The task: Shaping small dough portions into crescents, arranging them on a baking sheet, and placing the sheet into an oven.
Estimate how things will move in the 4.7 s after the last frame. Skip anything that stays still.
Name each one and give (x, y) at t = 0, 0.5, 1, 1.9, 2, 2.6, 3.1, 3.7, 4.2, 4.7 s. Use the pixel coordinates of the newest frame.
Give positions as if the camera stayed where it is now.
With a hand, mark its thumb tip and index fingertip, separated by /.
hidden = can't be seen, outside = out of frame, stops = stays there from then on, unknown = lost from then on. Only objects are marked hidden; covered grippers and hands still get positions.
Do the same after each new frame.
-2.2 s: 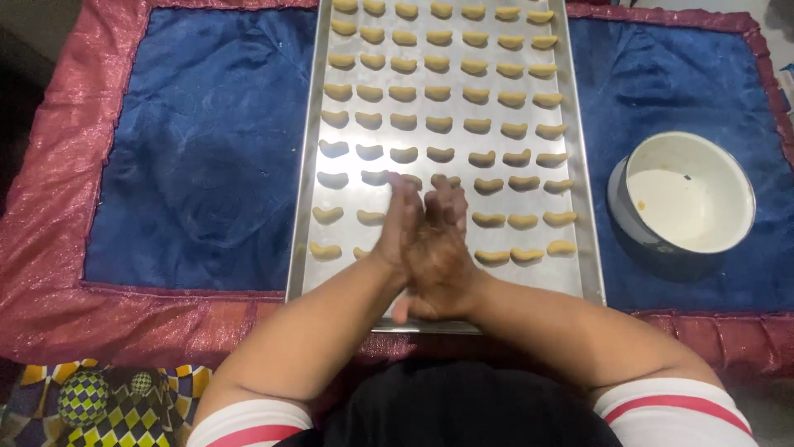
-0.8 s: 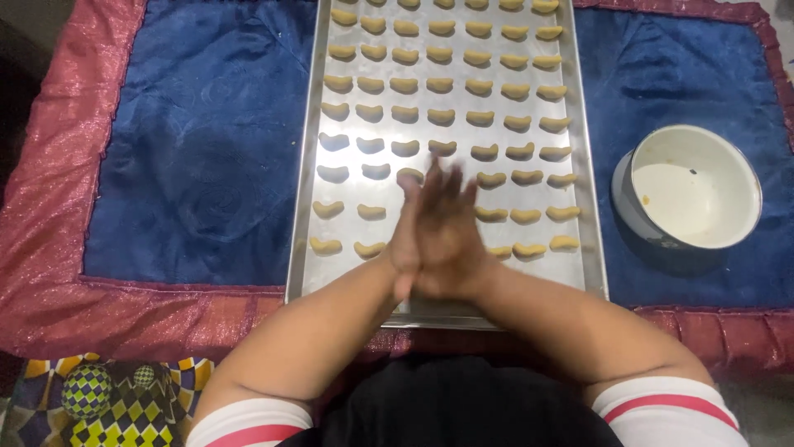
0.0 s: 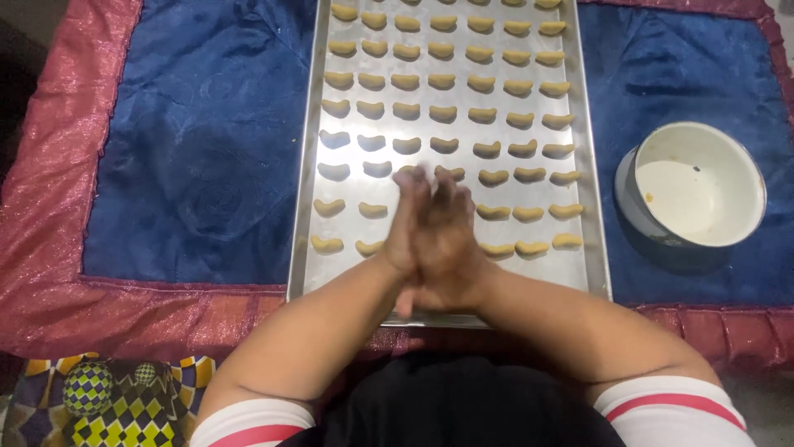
small yellow dough piece: hidden (433, 234) (431, 239) (430, 245) (432, 249) (435, 292) (418, 290) hidden hidden hidden
small yellow dough piece: hidden hidden hidden hidden hidden hidden (381, 295) (377, 266) hidden hidden
left hand: (395, 172)/(453, 166) (366, 189)/(455, 140) (374, 192)/(461, 165) (371, 186)/(444, 164) (369, 194)/(442, 167) (356, 222)/(373, 183) (311, 215)/(339, 186) (344, 210)/(391, 194) (340, 232)/(421, 201) (341, 243)/(419, 212)
right hand: (384, 321)/(412, 189) (397, 212)/(452, 149) (393, 230)/(450, 156) (431, 257)/(433, 237) (439, 259)/(439, 242) (447, 290)/(439, 291) (435, 286)/(427, 284) (369, 281)/(374, 259) (398, 242)/(425, 178) (364, 394)/(372, 262)

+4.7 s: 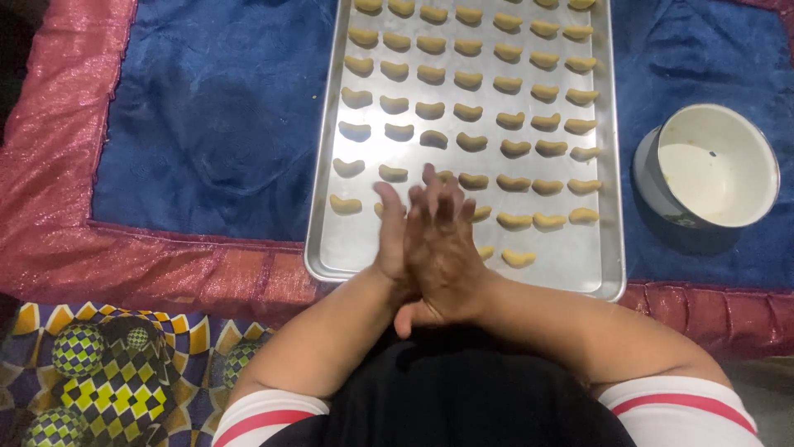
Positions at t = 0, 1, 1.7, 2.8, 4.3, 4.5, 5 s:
small yellow dough piece: hidden hidden (413, 247) (388, 246) stops
left hand: (373, 193)/(454, 167) (373, 193)/(467, 172) (342, 200)/(417, 159) (328, 186)/(303, 146) (358, 188)/(323, 152) (322, 170)/(311, 151) (266, 152)/(313, 153)
right hand: (388, 344)/(409, 210) (401, 325)/(434, 192) (421, 253)/(426, 244) (445, 235)/(444, 227) (516, 259)/(520, 245) (597, 215)/(610, 194) (600, 210)/(609, 191)

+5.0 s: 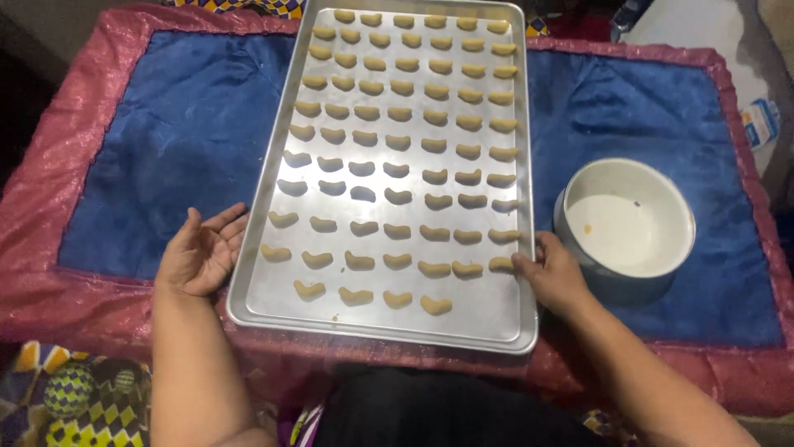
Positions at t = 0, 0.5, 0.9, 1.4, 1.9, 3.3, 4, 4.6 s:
metal baking sheet: (399, 159) (400, 165) (400, 158) (391, 154) (397, 143) (391, 130) (396, 150) (404, 149)
left hand: (189, 207)/(243, 206) (199, 203)/(253, 206) (249, 206)/(258, 206) (266, 209)/(257, 222) (252, 203)/(239, 220) (259, 194)/(252, 188) (272, 201)/(253, 198) (275, 201)/(271, 213)
right hand: (509, 257)/(523, 240) (520, 261)/(526, 248) (519, 204)/(529, 213) (515, 200)/(522, 213) (536, 209)/(538, 222) (527, 202)/(529, 217) (533, 201)/(532, 217) (539, 201)/(539, 214)

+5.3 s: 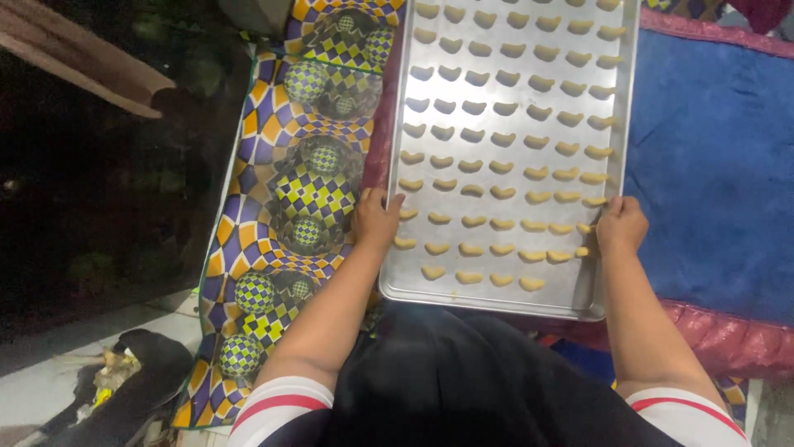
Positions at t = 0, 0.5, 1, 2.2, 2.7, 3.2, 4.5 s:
metal baking sheet: (505, 130) (509, 129) (508, 142) (500, 165) (501, 168) stops
left hand: (403, 198)/(387, 205) (403, 191)/(391, 201) (399, 190)/(398, 198) stops
right hand: (619, 197)/(617, 204) (619, 193)/(618, 201) (617, 199)/(618, 205) (606, 203)/(608, 208) stops

